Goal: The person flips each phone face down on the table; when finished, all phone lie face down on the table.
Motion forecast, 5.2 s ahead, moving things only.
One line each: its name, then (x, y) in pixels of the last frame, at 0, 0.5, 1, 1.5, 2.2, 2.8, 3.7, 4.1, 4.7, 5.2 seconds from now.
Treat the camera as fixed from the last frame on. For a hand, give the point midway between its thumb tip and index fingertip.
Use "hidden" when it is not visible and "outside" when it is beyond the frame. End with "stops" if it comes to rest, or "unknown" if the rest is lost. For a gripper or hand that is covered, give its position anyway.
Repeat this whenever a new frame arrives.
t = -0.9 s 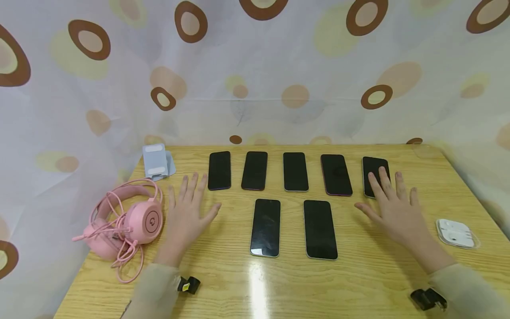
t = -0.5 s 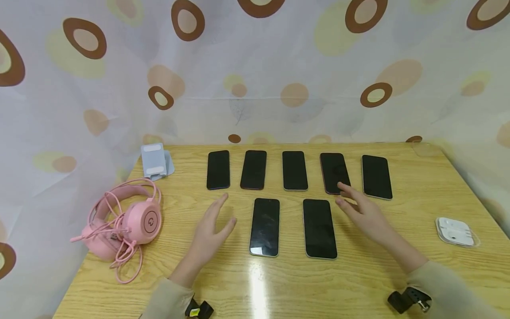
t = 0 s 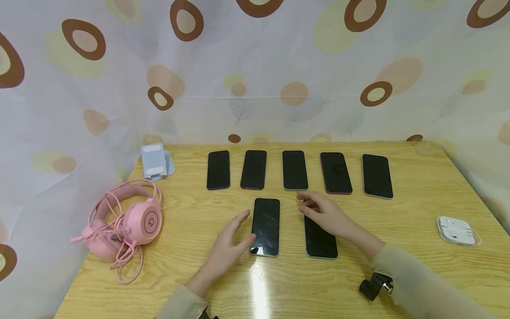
left hand: (258, 219) (269, 226) (269, 231) (269, 230) (271, 227) (257, 227) (257, 233) (263, 229) (310, 232) (315, 234)
right hand: (302, 198) (285, 201) (281, 204) (281, 202) (270, 194) (266, 203) (270, 204) (283, 201) (329, 200) (330, 208)

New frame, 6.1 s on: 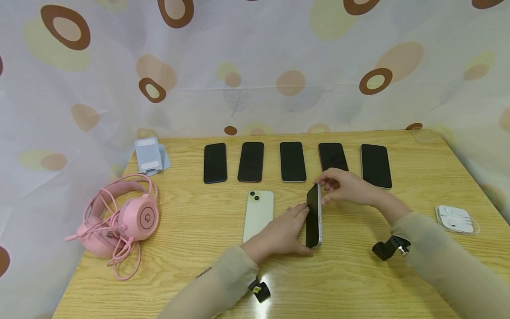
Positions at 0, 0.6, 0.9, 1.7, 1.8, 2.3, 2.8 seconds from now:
large white phone: (314, 216) (307, 217) (303, 218) (308, 222) stops
left hand: (314, 226) (309, 221) (302, 222) (304, 227) (304, 227) (260, 177) (216, 166)
right hand: (321, 192) (308, 189) (302, 190) (303, 194) (303, 195) (291, 189) (241, 170)

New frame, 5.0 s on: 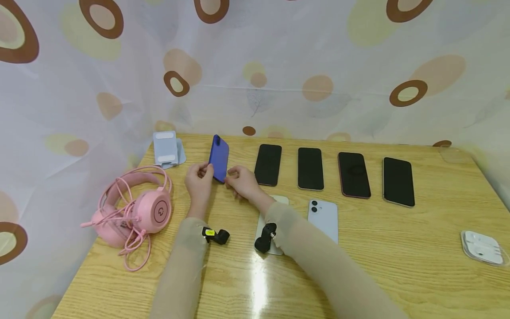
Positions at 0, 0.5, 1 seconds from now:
blue phone: (218, 159) (227, 162) (229, 164)
left hand: (219, 164) (223, 171) (226, 175)
right hand: (233, 174) (242, 177) (245, 178)

